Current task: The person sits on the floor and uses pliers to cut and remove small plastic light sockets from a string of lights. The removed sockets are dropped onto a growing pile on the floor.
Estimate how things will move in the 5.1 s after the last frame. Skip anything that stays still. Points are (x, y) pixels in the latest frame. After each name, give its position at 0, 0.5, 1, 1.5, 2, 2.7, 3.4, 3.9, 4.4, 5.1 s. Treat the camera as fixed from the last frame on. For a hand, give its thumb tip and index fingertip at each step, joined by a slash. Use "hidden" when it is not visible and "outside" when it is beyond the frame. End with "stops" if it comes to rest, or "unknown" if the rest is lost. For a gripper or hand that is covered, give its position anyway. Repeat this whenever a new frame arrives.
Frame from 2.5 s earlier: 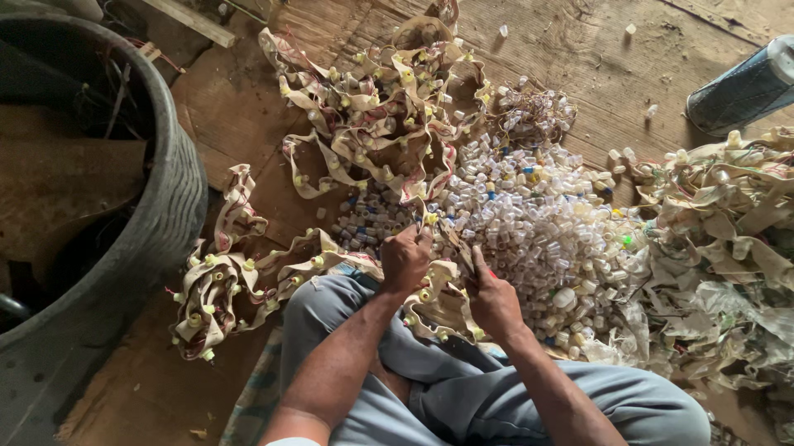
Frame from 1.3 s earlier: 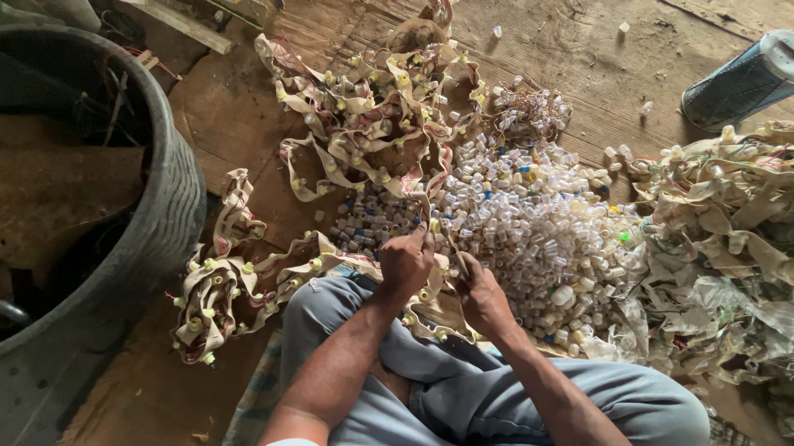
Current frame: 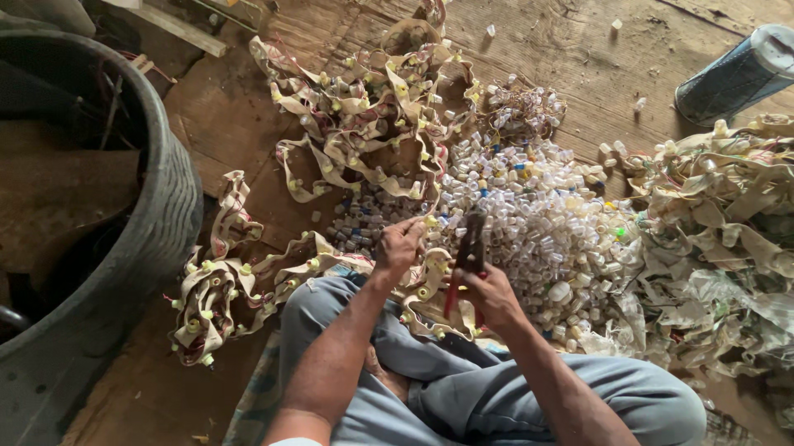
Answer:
red-handled pliers: (469, 256) (476, 235) (476, 234) (448, 262) (442, 265) (446, 265) (452, 270) (453, 277) (453, 280) (447, 269)
beige light string with yellow sockets: (427, 224) (437, 231) (429, 224) (405, 221) (408, 220) (410, 223) (416, 224) (445, 237) (429, 235) (407, 228)
left hand: (423, 225)/(427, 220) (436, 233)/(443, 238) (436, 241)/(434, 221) (408, 215)/(403, 208) (417, 220)/(406, 202) (416, 220)/(410, 206) (412, 220)/(415, 216) (440, 233)/(445, 240) (439, 242)/(438, 235) (415, 229)/(406, 216)
right hand: (461, 271)/(455, 267) (452, 250)/(462, 243) (462, 240)/(464, 243) (447, 276)/(444, 277) (440, 283)/(432, 265) (437, 274)/(438, 287) (446, 276)/(451, 285) (460, 245)/(454, 238) (455, 248)/(449, 253) (443, 286)/(455, 289)

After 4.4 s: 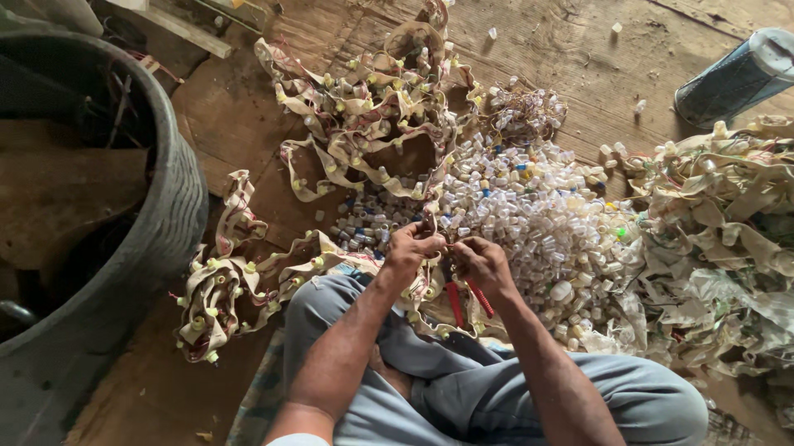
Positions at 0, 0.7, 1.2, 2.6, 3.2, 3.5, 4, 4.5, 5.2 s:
red-handled pliers: (457, 278) (450, 267) (483, 240) (457, 263) (455, 269) (462, 275) (468, 283) (464, 273) (481, 241)
beige light string with yellow sockets: (433, 233) (411, 226) (406, 222) (408, 220) (422, 229) (450, 235) (438, 236) (427, 232) (408, 223)
left hand: (443, 240)/(442, 233) (419, 228)/(410, 214) (412, 218)/(401, 206) (407, 217)/(407, 208) (421, 229)/(435, 217) (442, 247)/(456, 241) (446, 242)/(447, 233) (434, 237)/(431, 229) (426, 223)/(423, 220)
right hand: (459, 246)/(452, 250) (447, 284)/(458, 286) (475, 262)/(478, 259) (448, 266)/(442, 280) (451, 279)/(455, 289) (464, 238)/(466, 228) (459, 254)/(452, 242) (470, 254)/(481, 245) (472, 266)/(472, 255)

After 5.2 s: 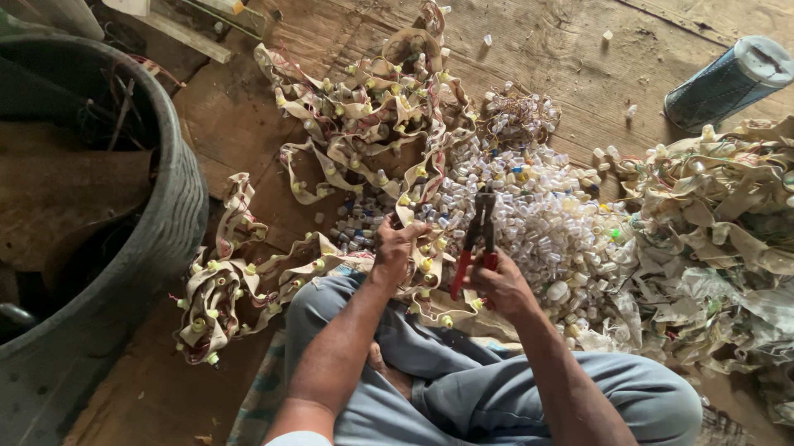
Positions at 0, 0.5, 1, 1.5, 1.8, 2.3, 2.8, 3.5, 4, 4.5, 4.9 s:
red-handled pliers: (479, 240) (444, 271) (443, 271) (448, 265) (450, 263) (459, 267) (466, 283) (467, 281) (463, 272) (479, 248) (445, 273)
beige light string with yellow sockets: (407, 223) (405, 222) (406, 221) (409, 221) (408, 221) (427, 231) (435, 228) (425, 233) (418, 227) (412, 222) (408, 220)
left hand: (424, 223)/(421, 220) (419, 221)/(412, 215) (421, 222)/(411, 214) (423, 225)/(413, 215) (410, 222)/(412, 219) (420, 239)/(432, 239) (423, 229)/(435, 228) (431, 238)/(434, 236) (429, 231)/(431, 232) (423, 231)/(430, 224) (422, 223)/(418, 215)
right hand: (471, 266)/(470, 255) (440, 302)/(439, 290) (440, 302)/(439, 291) (442, 280)/(441, 283) (447, 276)/(447, 286) (455, 272)/(465, 277) (449, 236)/(443, 230) (453, 234)/(449, 228) (473, 291)/(482, 287) (478, 279)/(466, 270) (452, 309)/(442, 297)

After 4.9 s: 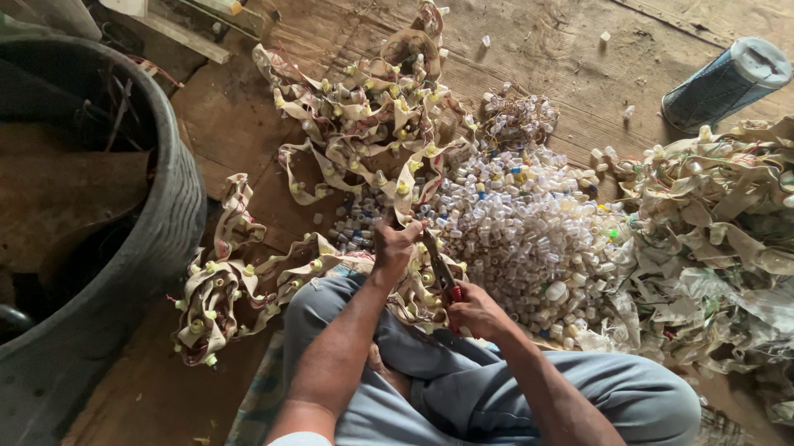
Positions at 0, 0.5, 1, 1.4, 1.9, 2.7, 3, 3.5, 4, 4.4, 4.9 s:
red-handled pliers: (443, 275) (447, 271) (459, 267) (458, 272) (463, 288) (459, 286) (460, 288) (469, 263) (477, 246) (452, 267) (450, 268)
beige light string with yellow sockets: (406, 222) (410, 221) (406, 221) (415, 223) (450, 238) (436, 239) (425, 231) (416, 222) stops
left hand: (420, 224)/(416, 216) (423, 226)/(421, 218) (416, 224)/(423, 229) (411, 227)/(416, 220) (440, 256)/(448, 237) (443, 244)/(438, 219) (431, 232)/(417, 210) (423, 226)/(412, 205) (416, 223)/(401, 203) (418, 221)/(403, 200) (423, 224)/(410, 202)
right hand: (450, 311)/(440, 298) (444, 298)/(449, 288) (451, 279)/(452, 291) (448, 288)/(457, 301) (469, 235)/(465, 230) (462, 239)/(453, 236) (465, 274)/(476, 276) (468, 281)/(463, 276) (478, 277)/(477, 267) (454, 288)/(460, 289) (457, 293)/(451, 287)

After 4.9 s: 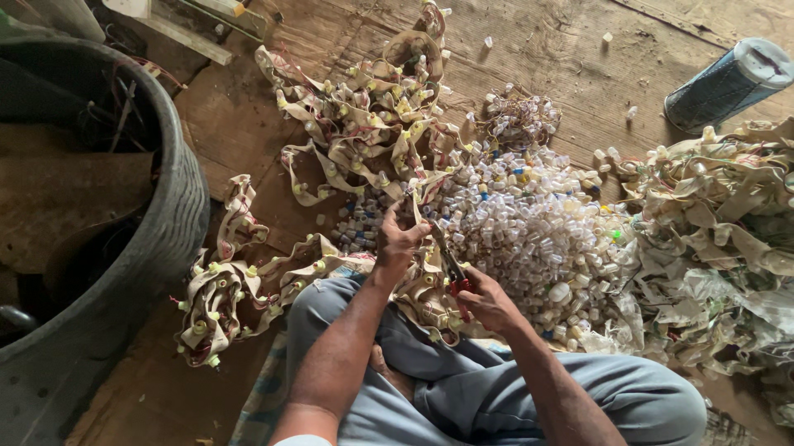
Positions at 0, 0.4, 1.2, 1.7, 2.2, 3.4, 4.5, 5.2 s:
red-handled pliers: (453, 269) (457, 268) (467, 265) (470, 282) (465, 281) (469, 267) (444, 284) (443, 290)
beige light string with yellow sockets: (418, 219) (420, 219) (415, 221) (454, 241) (438, 236) (418, 238) (407, 229) (409, 230)
left hand: (426, 225)/(412, 203) (428, 228)/(413, 205) (419, 225)/(423, 224) (451, 255)/(449, 268) (447, 242)/(447, 250) (423, 232)/(418, 224) (414, 234)/(413, 228) (397, 252)/(414, 245)
right hand: (460, 294)/(454, 288) (450, 289)/(457, 276) (461, 271)/(458, 282) (469, 244)/(467, 229) (457, 249)/(452, 247) (469, 283)/(482, 278) (450, 317)/(441, 297) (446, 318)/(440, 300)

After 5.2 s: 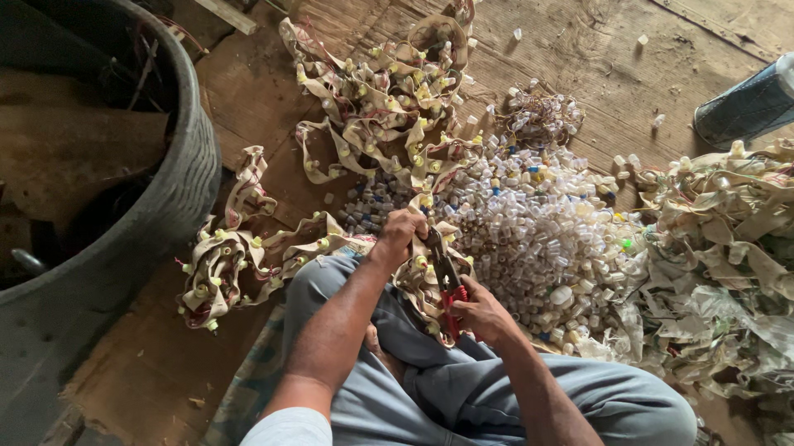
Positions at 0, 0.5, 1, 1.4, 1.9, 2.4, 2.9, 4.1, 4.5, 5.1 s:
red-handled pliers: (448, 279) (450, 267) (451, 271) (446, 272) (454, 271) (453, 266) (475, 257) (488, 231) (486, 233) (469, 246)
beige light string with yellow sockets: (419, 217) (418, 215) (418, 212) (421, 212) (424, 214) (416, 211) (423, 215) (439, 222) (443, 226) (416, 210)
left hand: (405, 237)/(423, 231) (435, 221)/(428, 212) (434, 216)/(432, 211) (435, 217)/(431, 213) (436, 219)/(433, 216) (422, 210)/(420, 204) (431, 224)/(426, 213) (445, 229)/(445, 233) (460, 240)/(457, 231) (432, 207)/(419, 202)
right hand: (448, 306)/(444, 288) (442, 284)/(444, 288) (443, 281)/(445, 297) (442, 288)/(439, 292) (445, 285)/(447, 282) (448, 267)/(442, 283) (464, 268)/(463, 275) (467, 246)/(479, 234) (467, 247)/(477, 239) (463, 260)/(462, 254)

